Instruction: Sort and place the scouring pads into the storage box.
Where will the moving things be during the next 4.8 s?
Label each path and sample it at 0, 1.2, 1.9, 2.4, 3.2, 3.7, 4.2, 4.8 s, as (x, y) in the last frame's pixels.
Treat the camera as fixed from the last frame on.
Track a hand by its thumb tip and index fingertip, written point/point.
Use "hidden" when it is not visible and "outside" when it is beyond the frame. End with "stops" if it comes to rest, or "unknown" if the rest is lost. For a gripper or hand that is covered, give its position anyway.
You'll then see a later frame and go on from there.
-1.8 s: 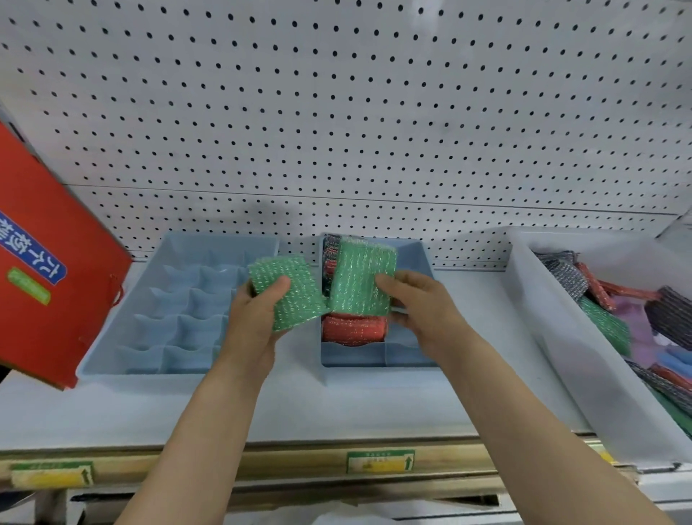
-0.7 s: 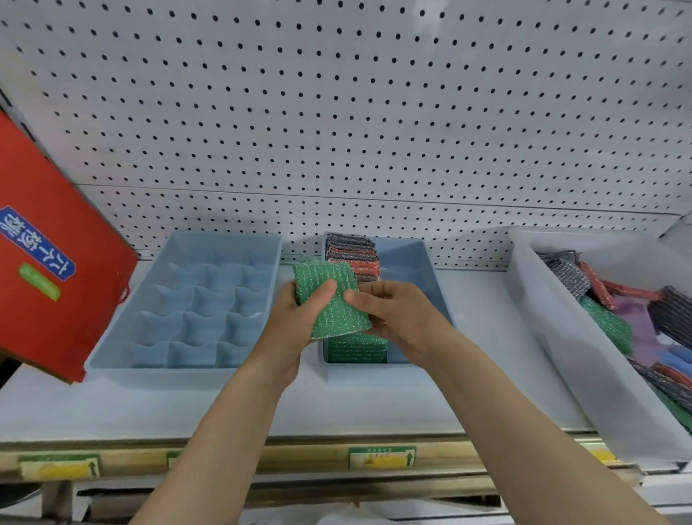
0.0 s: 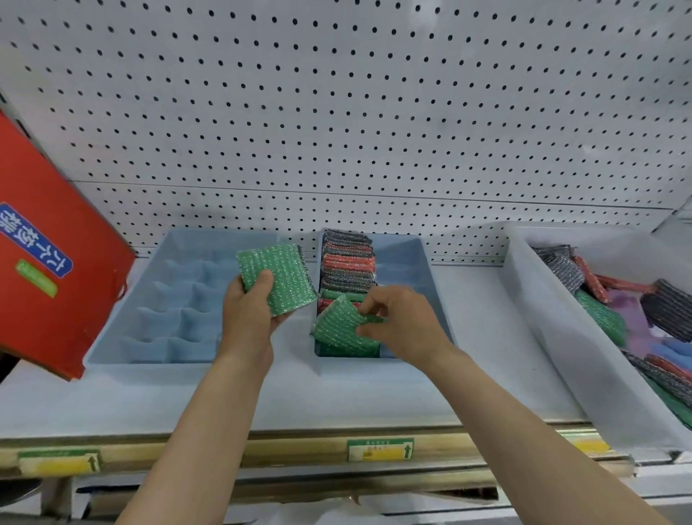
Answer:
green scouring pad: (344, 326) (358, 341) stops
green scouring pad: (277, 278) (326, 296) (346, 336) (337, 344) (358, 353) stops
gray scouring pad: hidden hidden (303, 285) (317, 295) (318, 292) (414, 222) (383, 246) (405, 248)
left hand: (266, 272)/(269, 264) (315, 289)/(313, 279) (285, 282)/(285, 277) (300, 295)/(299, 288) (301, 289)/(298, 286) (376, 247)/(361, 228) (378, 257)/(362, 238) (420, 245)/(390, 227)
right hand: (355, 331)/(359, 317) (340, 294)/(356, 303) (360, 346)/(360, 330) (357, 347)/(346, 350) (348, 338)/(346, 337) (427, 229)/(432, 220) (401, 242)/(393, 238) (460, 211)/(462, 203)

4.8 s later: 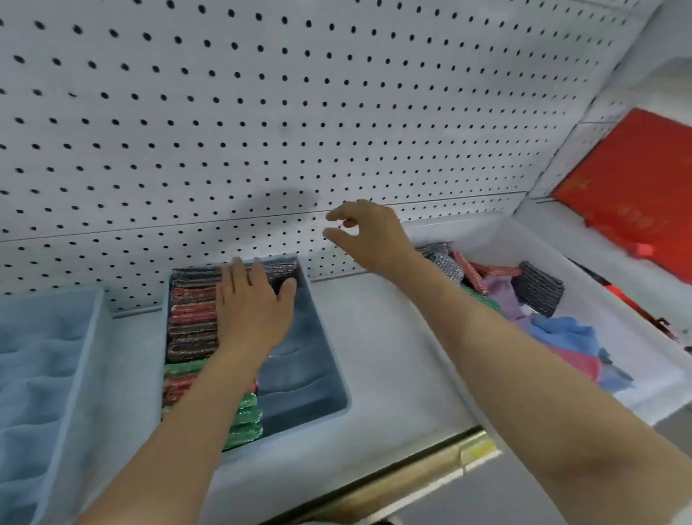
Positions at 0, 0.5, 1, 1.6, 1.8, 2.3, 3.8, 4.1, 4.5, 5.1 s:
gray scouring pad: (446, 267) (434, 283) (478, 230) (493, 189) (505, 207) (478, 213) (194, 292) (254, 246) (263, 279) (263, 273)
gray scouring pad: hidden hidden hidden hidden hidden hidden hidden (194, 287) (176, 293) (176, 295)
red scouring pad: hidden hidden hidden hidden hidden hidden (228, 334) (232, 318) (222, 311) (224, 311)
cream cloth: hidden hidden (462, 278) (471, 269) (480, 282) (464, 303) stops
left hand: (288, 276)/(253, 256) (441, 243)/(414, 233) (484, 221)/(419, 222) (497, 208)/(439, 220) (479, 254)/(457, 225) (489, 236)/(463, 229) (187, 267)/(204, 278) (210, 288)/(204, 282) (189, 290)/(182, 290) (188, 292)/(183, 291)
right hand: (325, 231)/(329, 219) (444, 283)/(436, 236) (484, 235)/(481, 217) (502, 184)/(516, 172) (520, 201)/(528, 199) (490, 221)/(502, 235) (211, 290)/(224, 283) (269, 254)/(275, 253) (285, 268)/(278, 260) (269, 265)/(277, 253)

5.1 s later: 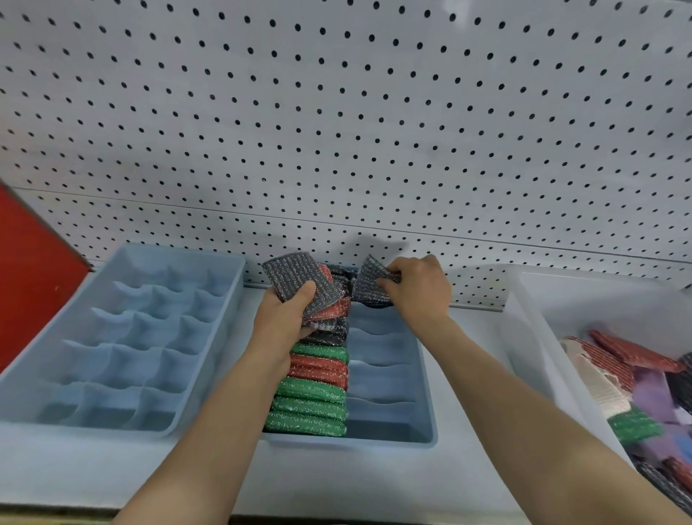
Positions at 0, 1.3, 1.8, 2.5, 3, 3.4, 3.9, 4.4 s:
gray scouring pad: (301, 281) (301, 282) (330, 283) (365, 293) hidden hidden hidden hidden
red scouring pad: (334, 307) (334, 307) (337, 330) (319, 291) (337, 293) (393, 275) (377, 275) (366, 311)
gray scouring pad: hidden hidden hidden (328, 328) (336, 333) (355, 284) (334, 273) (314, 281)
left hand: (311, 282)/(305, 280) (310, 282)/(304, 279) (342, 293)/(329, 272) (315, 290)/(310, 277) (337, 292)/(324, 265) (322, 288)/(317, 275) (342, 268)/(342, 273) (312, 276)/(311, 274)
right hand: (381, 276)/(390, 266) (380, 296)/(374, 283) (332, 274)/(339, 284) (374, 296)/(373, 282) (345, 276)/(356, 285) (407, 271)/(402, 270) (388, 270)/(383, 269) (379, 308)/(380, 292)

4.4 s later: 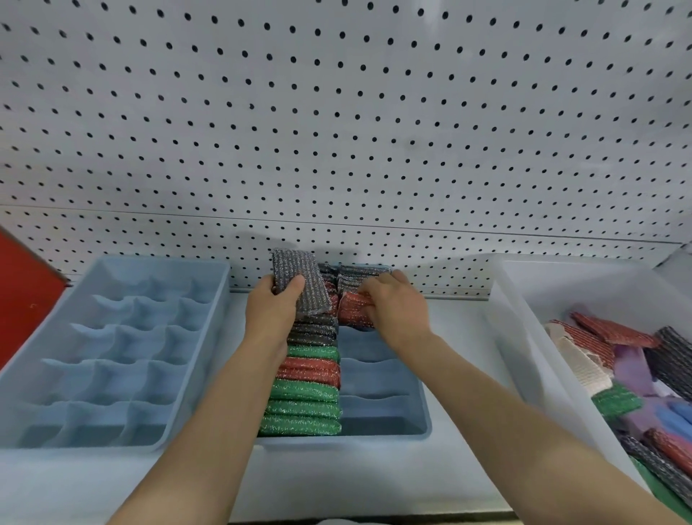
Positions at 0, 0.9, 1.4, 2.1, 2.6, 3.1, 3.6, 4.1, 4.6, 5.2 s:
gray scouring pad: (301, 281) (368, 297) (361, 312) (382, 321) (400, 328) (400, 328) (400, 328) (400, 328) hidden hidden
gray scouring pad: hidden hidden hidden hidden (673, 500) (664, 450) (658, 440) (665, 335) (485, 269) (364, 322)
gray scouring pad: hidden hidden hidden hidden hidden hidden hidden (676, 402) (417, 316) (314, 322)
left hand: (299, 277)/(297, 274) (337, 311)/(327, 283) (337, 311)/(326, 283) (424, 300)/(394, 276) outside/(665, 356) outside/(666, 369) outside/(663, 379) (683, 341)/(648, 325) (420, 310)/(390, 276) (319, 314)/(280, 301)
right hand: (368, 304)/(367, 288) (377, 292)/(377, 274) (367, 309)/(365, 297) (476, 306)/(469, 281) outside/(646, 418) outside/(654, 408) (675, 462)/(668, 402) (691, 343)/(676, 322) (493, 275)/(495, 275) (380, 317)/(371, 303)

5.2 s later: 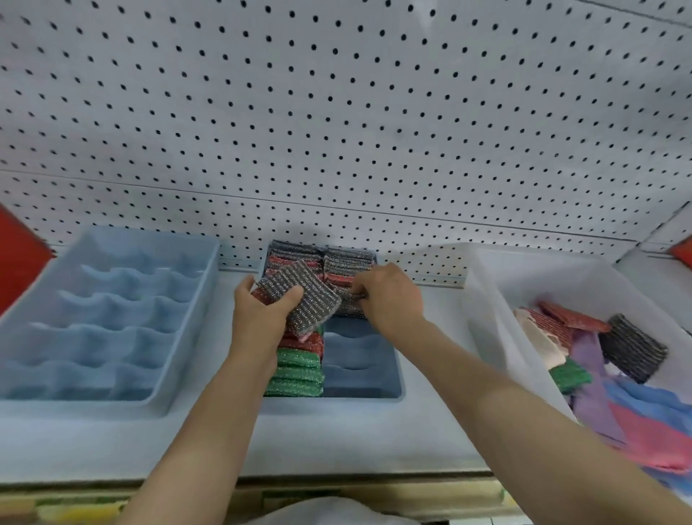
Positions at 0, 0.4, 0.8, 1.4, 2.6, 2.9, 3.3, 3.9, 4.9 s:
gray scouring pad: (301, 296) (322, 303) (363, 270) (347, 305) (350, 319) hidden hidden hidden hidden
red scouring pad: (263, 294) (278, 288) (303, 288) (281, 291) (357, 281) (348, 318) (341, 323) (355, 321) (355, 321)
green scouring pad: (594, 450) (594, 450) (594, 450) (594, 450) (594, 450) (594, 450) (594, 450) (594, 450) (581, 316)
left hand: (306, 287)/(269, 276) (324, 293)/(287, 267) (302, 284)/(302, 272) (279, 286)/(268, 279) (318, 309)/(310, 287) (319, 317)/(306, 287) (320, 316)/(306, 288) (562, 322)/(540, 296) (563, 316)/(547, 305)
right hand: (363, 295)/(355, 283) (339, 270)/(345, 285) (377, 270)/(377, 271) (358, 296)/(356, 282) (366, 286)/(371, 275) (357, 318)/(354, 299) (346, 319)/(346, 311) (591, 435)/(575, 406) (574, 368)/(572, 365)

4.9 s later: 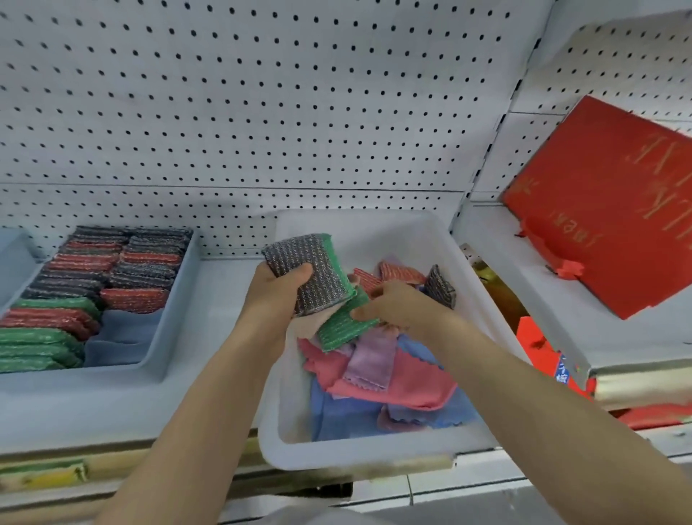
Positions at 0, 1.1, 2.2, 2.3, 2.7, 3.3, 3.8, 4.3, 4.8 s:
green scouring pad: (346, 323) (105, 212) (10, 303) (18, 303) outside stops
gray scouring pad: (305, 273) (46, 225) outside outside (10, 260) (45, 265) (77, 313) (34, 325) (34, 325)
green scouring pad: (336, 265) (96, 205) (56, 245) (64, 251) (97, 252) (44, 256) (46, 266) (55, 272) (119, 303)
left hand: (307, 267)/(305, 258) (74, 220)/(64, 221) (36, 247)/(42, 247) (45, 251)/(51, 250) (74, 246)/(86, 242) (79, 263)/(86, 254) (56, 264)/(59, 258) (63, 268)/(69, 257) (98, 289)/(106, 265)
right hand: (354, 320)/(367, 318) (205, 237)/(218, 229) (158, 300)/(148, 292) (155, 308)/(154, 294) (74, 269)/(88, 275) (120, 271)/(140, 263) (141, 317)/(135, 298) (111, 266)/(127, 268) (141, 302)/(145, 286)

